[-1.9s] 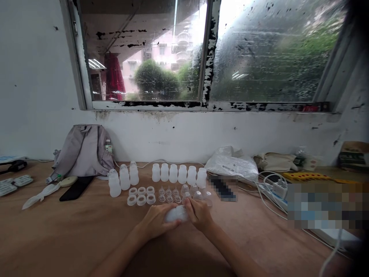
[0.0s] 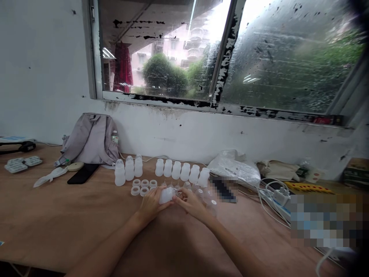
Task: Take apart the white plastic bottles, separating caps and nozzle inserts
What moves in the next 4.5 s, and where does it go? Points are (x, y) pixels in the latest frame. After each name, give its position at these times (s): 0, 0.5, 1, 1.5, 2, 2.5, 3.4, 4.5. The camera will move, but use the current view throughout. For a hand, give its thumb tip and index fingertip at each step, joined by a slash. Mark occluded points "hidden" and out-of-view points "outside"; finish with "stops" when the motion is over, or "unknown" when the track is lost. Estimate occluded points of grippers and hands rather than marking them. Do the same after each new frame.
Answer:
white plastic bottle: (167, 196) (167, 199) (168, 200) (162, 212) (164, 213) (159, 182) hidden (154, 167)
white screw ring: (174, 193) (174, 196) (175, 197) (175, 198) (177, 198) (183, 188) (176, 208) (137, 199)
clear nozzle insert: hidden hidden hidden (179, 193) (181, 194) (187, 186) (177, 204) (168, 200)
left hand: (172, 202)/(167, 189) (173, 204)/(169, 192) (174, 203)/(170, 198) (165, 189)/(176, 211) (165, 191)/(176, 211) (163, 181)/(162, 175) unknown

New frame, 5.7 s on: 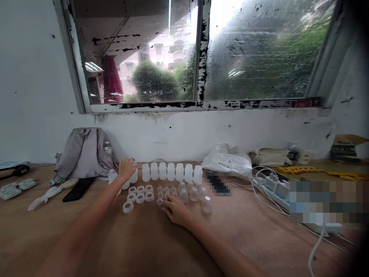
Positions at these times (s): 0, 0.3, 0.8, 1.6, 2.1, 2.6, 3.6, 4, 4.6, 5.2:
white plastic bottle: (133, 174) (136, 161) (161, 205) (166, 225) (165, 213) (167, 208) (161, 220) (164, 220) (164, 215) (138, 172)
clear dome cap: (133, 164) (140, 171) (162, 193) (196, 173) (198, 204) stops
white screw ring: hidden hidden hidden (167, 205) (166, 198) (171, 200) (168, 199) (172, 199) (178, 187) (175, 198)
clear nozzle insert: hidden hidden hidden (168, 197) (167, 191) (168, 191) (171, 193) (174, 193) (183, 185) (178, 193)
left hand: (136, 164)/(134, 160) (138, 160)/(136, 150) (164, 202)/(160, 186) (172, 214)/(172, 206) (174, 213)/(169, 199) (172, 214)/(171, 205) (166, 213)/(172, 210) (162, 199)/(176, 208) (168, 212)/(170, 199) (141, 171)/(140, 163)
right hand: (164, 208)/(160, 206) (168, 199)/(164, 198) (168, 200)/(164, 187) (193, 174)/(194, 168) (199, 205)/(198, 198) (165, 200)/(174, 203) (175, 186)/(175, 193) (174, 189)/(176, 194) (184, 179)/(184, 185) (177, 187)/(180, 192)

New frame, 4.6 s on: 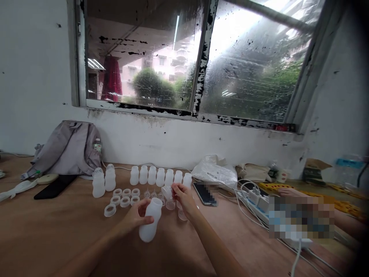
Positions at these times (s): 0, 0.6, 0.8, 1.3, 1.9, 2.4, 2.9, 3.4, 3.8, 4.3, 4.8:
white plastic bottle: (150, 221) (127, 174) (125, 177) stops
white plastic bottle: (110, 179) (110, 179) (110, 179) (110, 179) (110, 179) (110, 179) (110, 179) (110, 179) (110, 179) (110, 181) (123, 167)
white screw ring: (167, 192) (164, 203) (164, 203) (161, 223) (159, 218) (152, 223) (143, 221) (126, 211) (123, 211) stops
clear nozzle insert: (172, 191) (168, 197) (168, 197) (163, 216) (161, 211) (154, 218) (160, 213) (155, 210) stops
clear dome cap: (110, 168) (110, 168) (110, 168) (110, 168) (110, 168) (110, 168) (110, 168) (110, 168) (110, 168) (111, 169) (132, 181)
left hand: (154, 218)/(157, 205) (130, 173)/(130, 164) (127, 177)/(128, 169) (128, 181)/(129, 172) (150, 210)/(154, 191) (155, 230)/(157, 209) (144, 229)/(150, 215) (127, 217)/(128, 203) (125, 213)/(128, 202) (116, 170)/(110, 162) (129, 161)/(126, 154)
right hand: (174, 185)/(173, 190) (166, 192)/(168, 198) (166, 193)/(168, 197) (157, 224)/(160, 215) (158, 216)/(158, 214) (154, 220)/(152, 218) (162, 217)/(159, 209) (157, 212)/(156, 205) (158, 211)/(156, 206) (159, 210)/(157, 207) (160, 207)/(157, 204)

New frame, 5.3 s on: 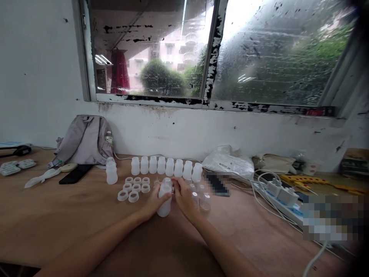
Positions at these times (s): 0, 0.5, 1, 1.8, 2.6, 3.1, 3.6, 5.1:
white plastic bottle: (165, 199) (165, 204) (166, 218) (166, 228) (165, 204) (157, 215) (153, 204) (137, 167)
clear dome cap: (168, 184) (173, 185) (178, 193) (180, 189) hidden hidden (184, 200) (184, 200)
white screw ring: hidden hidden (175, 200) (179, 210) (169, 194) (167, 194) (163, 185) (169, 187)
clear nozzle insert: hidden hidden hidden (184, 205) (175, 194) (171, 187) (168, 185) (174, 185)
left hand: (171, 195)/(170, 184) (173, 201)/(173, 193) (173, 208)/(180, 207) (172, 218)/(186, 221) (172, 210)/(172, 196) (160, 210)/(171, 214) (155, 200)/(164, 201) (142, 166)/(140, 158)
right hand: (176, 181)/(170, 180) (176, 176)/(172, 178) (176, 179)/(183, 192) (184, 174)/(185, 177) (163, 187)/(168, 194) (165, 188)/(164, 184) (170, 184)/(172, 184) (174, 179)/(173, 180)

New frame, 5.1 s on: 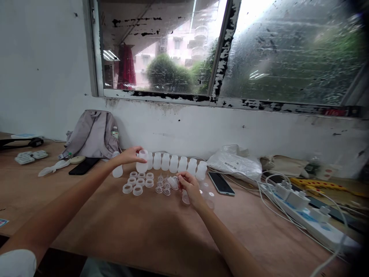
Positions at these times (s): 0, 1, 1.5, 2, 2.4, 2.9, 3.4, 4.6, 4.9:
white plastic bottle: (142, 162) (131, 163) stops
white screw ring: (173, 183) (160, 206) (160, 206) (162, 194) (160, 196) (154, 195) (150, 194) (148, 189) (148, 189)
clear nozzle insert: (178, 181) (162, 201) (162, 202) (164, 192) (162, 193) (173, 188) (176, 192) stops
left hand: (147, 162)/(145, 154) (135, 163)/(135, 155) (145, 150)/(146, 146) (159, 198)/(165, 190) (161, 205)/(164, 192) (155, 200)/(156, 196) (154, 201)/(148, 199) (135, 167)/(129, 159) (124, 163)/(109, 158)
right hand: (179, 175)/(178, 177) (161, 204)/(160, 198) (159, 205)/(161, 200) (165, 197)/(164, 192) (166, 200)/(161, 194) (174, 195)/(169, 189) (175, 193)/(176, 190) (175, 187)/(173, 184) (175, 186)/(174, 185)

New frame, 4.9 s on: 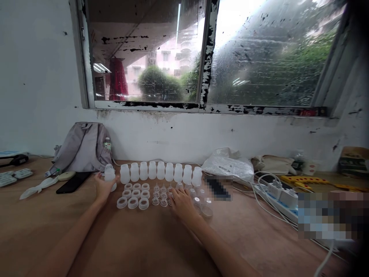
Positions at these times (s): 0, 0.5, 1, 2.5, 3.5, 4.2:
white plastic bottle: (110, 178) (156, 201) (162, 211) (151, 216) stops
clear dome cap: (109, 169) (170, 198) (177, 202) (204, 190) stops
left hand: (117, 176)/(102, 172) (152, 207)/(155, 192) (167, 217)/(168, 206) (153, 209)/(158, 212) stops
right hand: (171, 196)/(170, 194) (168, 193)/(169, 189) (174, 187)/(176, 203) (208, 188)/(208, 186) (210, 188)/(207, 188) (204, 188)/(208, 185)

